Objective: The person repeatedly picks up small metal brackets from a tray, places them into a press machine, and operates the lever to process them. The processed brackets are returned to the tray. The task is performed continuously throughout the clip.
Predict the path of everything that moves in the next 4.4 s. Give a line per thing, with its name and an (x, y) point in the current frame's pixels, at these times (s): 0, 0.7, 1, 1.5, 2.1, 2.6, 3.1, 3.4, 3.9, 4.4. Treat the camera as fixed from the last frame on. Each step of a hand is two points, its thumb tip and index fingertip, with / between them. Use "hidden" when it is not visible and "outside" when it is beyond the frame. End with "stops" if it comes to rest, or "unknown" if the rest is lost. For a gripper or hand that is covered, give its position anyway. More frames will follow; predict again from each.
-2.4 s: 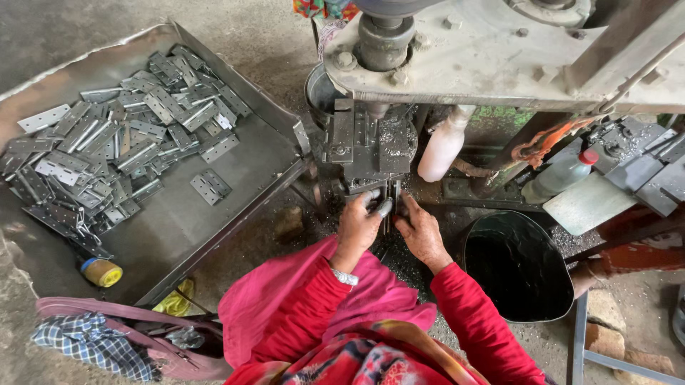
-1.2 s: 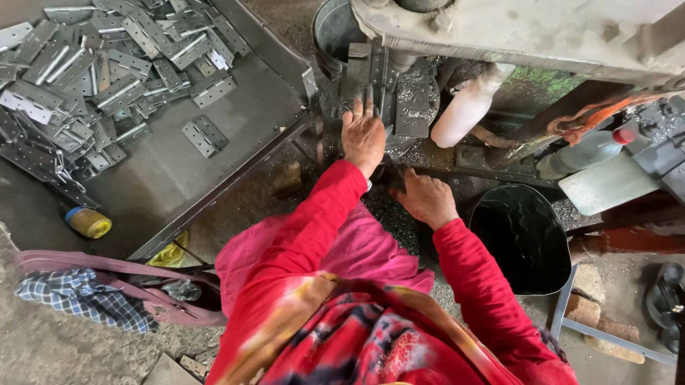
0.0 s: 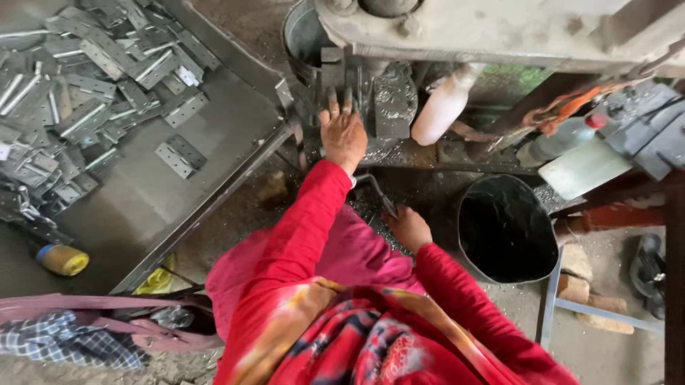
steel hinge bracket: (351, 91) (354, 122) (365, 122) (355, 126) (361, 111) (361, 114) (364, 104) (352, 102) (359, 103) (356, 85)
bent metal press lever: (383, 197) (387, 186) (382, 183) (383, 177) (385, 190) (386, 188) (387, 185) (380, 193) stops
left hand: (354, 117)/(352, 103) (352, 157)/(354, 129) (365, 137)/(369, 113) (365, 145)/(354, 132) (360, 137)/(355, 121) (364, 140)/(358, 133) (366, 132)/(363, 127) (356, 131)/(353, 125) (359, 132)/(356, 128) (360, 119)/(355, 107)
right hand: (381, 214)/(395, 214) (396, 178)/(415, 162) (392, 171)/(409, 161) (387, 178)/(400, 175) (387, 204)/(402, 204) (385, 200)/(402, 205) (391, 203)/(408, 208) (384, 206)/(398, 205) (383, 211)/(400, 217) (388, 208)/(401, 212)

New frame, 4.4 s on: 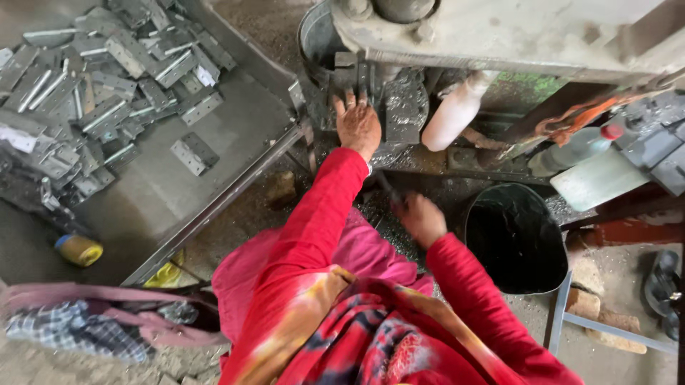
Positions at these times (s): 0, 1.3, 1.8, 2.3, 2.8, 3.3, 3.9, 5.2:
steel hinge bracket: (194, 153) (215, 154) (213, 144) (307, 48) (331, 93) (400, 125) (377, 117) (364, 109)
bent metal press lever: (389, 189) (394, 176) (395, 179) (391, 186) (393, 186) (393, 187) (391, 192) (386, 194)
left hand: (369, 118)/(365, 106) (220, 162)/(199, 155) (214, 149)/(203, 151) (299, 86)/(297, 53) (299, 116)/(309, 83) (380, 155)/(371, 124) (370, 146)/(359, 130) (368, 144)/(359, 130)
right hand: (396, 208)/(408, 212) (394, 181)/(405, 181) (394, 184)/(403, 184) (395, 193)/(405, 192) (390, 196)/(401, 197) (392, 194)/(402, 189) (393, 200)/(404, 197) (385, 215)/(403, 199)

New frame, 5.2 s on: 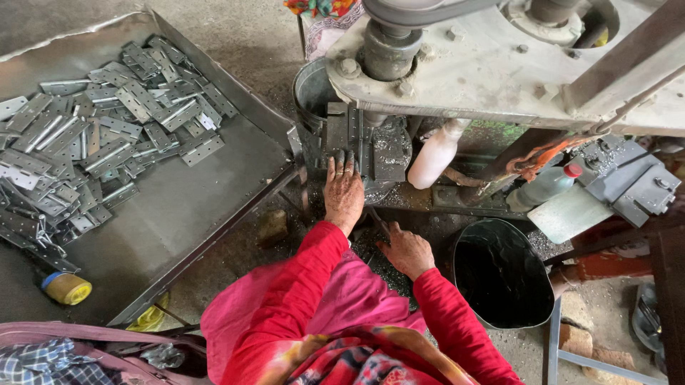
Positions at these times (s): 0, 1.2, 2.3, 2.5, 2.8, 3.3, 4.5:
steel hinge bracket: (359, 144) (358, 139) (354, 133) (353, 132) (350, 128) (351, 133) (353, 118)
left hand: (361, 178)/(352, 165) (362, 175)/(353, 162) (359, 166)/(351, 157) (358, 166)/(351, 156) (357, 165)/(351, 151) (357, 170)/(352, 155) (357, 138)/(357, 125)
right hand: (378, 243)/(394, 229) (379, 243)/(397, 230) (376, 236)/(392, 227) (376, 235)/(391, 229) (381, 243)/(396, 240) (382, 246)/(394, 249) (378, 244)/(392, 245)

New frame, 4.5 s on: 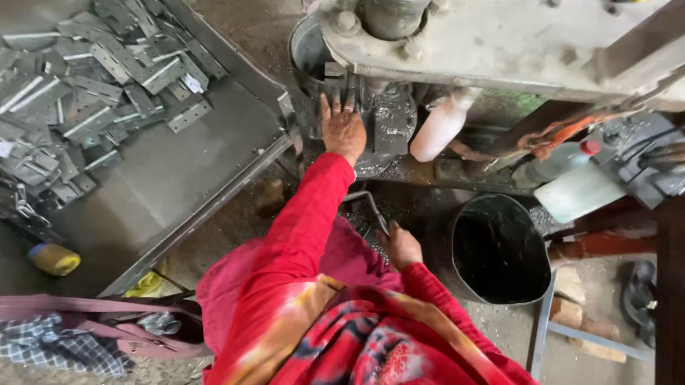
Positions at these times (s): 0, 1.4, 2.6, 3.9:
steel hinge bracket: (354, 94) (359, 135) (356, 129) (358, 105)
left hand: (358, 116)/(359, 101) (359, 150)/(353, 134) (359, 157)/(356, 142) (360, 142)/(358, 132)
right hand: (379, 228)/(393, 229) (393, 193)/(411, 179) (377, 230)/(392, 233) (383, 234)/(399, 229)

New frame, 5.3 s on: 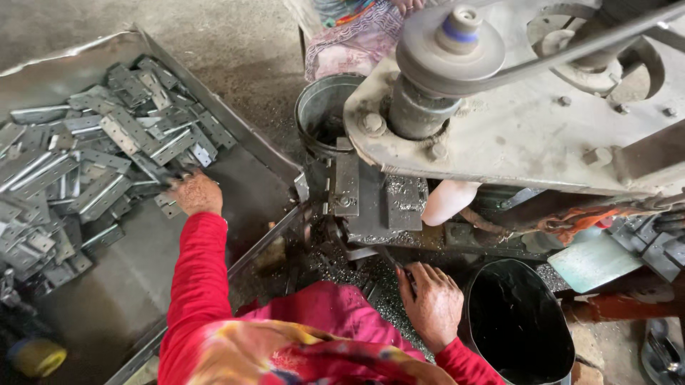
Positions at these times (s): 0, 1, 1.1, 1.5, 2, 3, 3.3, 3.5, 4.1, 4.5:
steel hinge bracket: (173, 201) (214, 257) (217, 257) (203, 250) (282, 241) (375, 209) (370, 188) (373, 191) (368, 166) (371, 183)
bent metal press lever: (392, 261) (397, 290) (395, 292) (399, 294) (403, 288) (394, 282) (386, 270) (389, 274) (390, 263) (400, 280)
left hand: (207, 180)/(190, 169) (212, 259)/(190, 238) (216, 257)/(193, 229) (196, 257)/(175, 253) (266, 232)/(265, 216) (372, 220)/(368, 203) (368, 205)/(364, 194) (368, 207)/(366, 189) (363, 189)/(362, 182) (373, 200)/(367, 185)
right hand: (400, 272)/(411, 277) (406, 289)/(414, 289) (406, 291)/(414, 288) (407, 292)/(416, 294) (406, 290)/(415, 293) (393, 299)/(408, 303) (390, 284)/(405, 286) (389, 290)/(402, 295) (388, 280)/(405, 283) (400, 284)/(419, 268)

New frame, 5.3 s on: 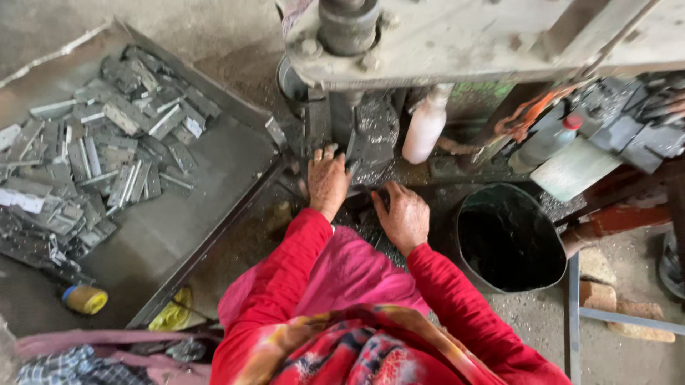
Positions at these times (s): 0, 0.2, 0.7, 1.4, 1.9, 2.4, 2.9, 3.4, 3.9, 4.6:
steel hinge bracket: (345, 152) (337, 144) (340, 139) (339, 131) (342, 130) (338, 125) (338, 119) hidden hidden hidden
steel hinge bracket: (177, 182) (177, 182) (177, 182) (177, 182) (177, 182) (177, 182) (177, 182) (177, 182) (200, 183) (228, 185)
bent metal press lever: (377, 192) (371, 193) (370, 189) (376, 208) (378, 211) (376, 211) (373, 210) (371, 215) (359, 194) (359, 194)
left hand: (353, 161)/(341, 156) (342, 147)/(336, 140) (353, 156)/(340, 150) (345, 152)/(336, 136) (345, 160)/(341, 152) (342, 144)/(338, 135) (342, 148)/(341, 142) (326, 162)/(325, 148) (208, 172)/(172, 174) (229, 199)/(212, 189)
right hand: (374, 194)/(387, 189) (374, 194)/(386, 189) (374, 192)/(384, 192) (375, 223)/(392, 225) (375, 227)/(392, 229) (374, 223)/(391, 221) (375, 228)/(393, 229) (376, 230)/(388, 217) (369, 181)/(385, 177) (366, 183)/(379, 179)

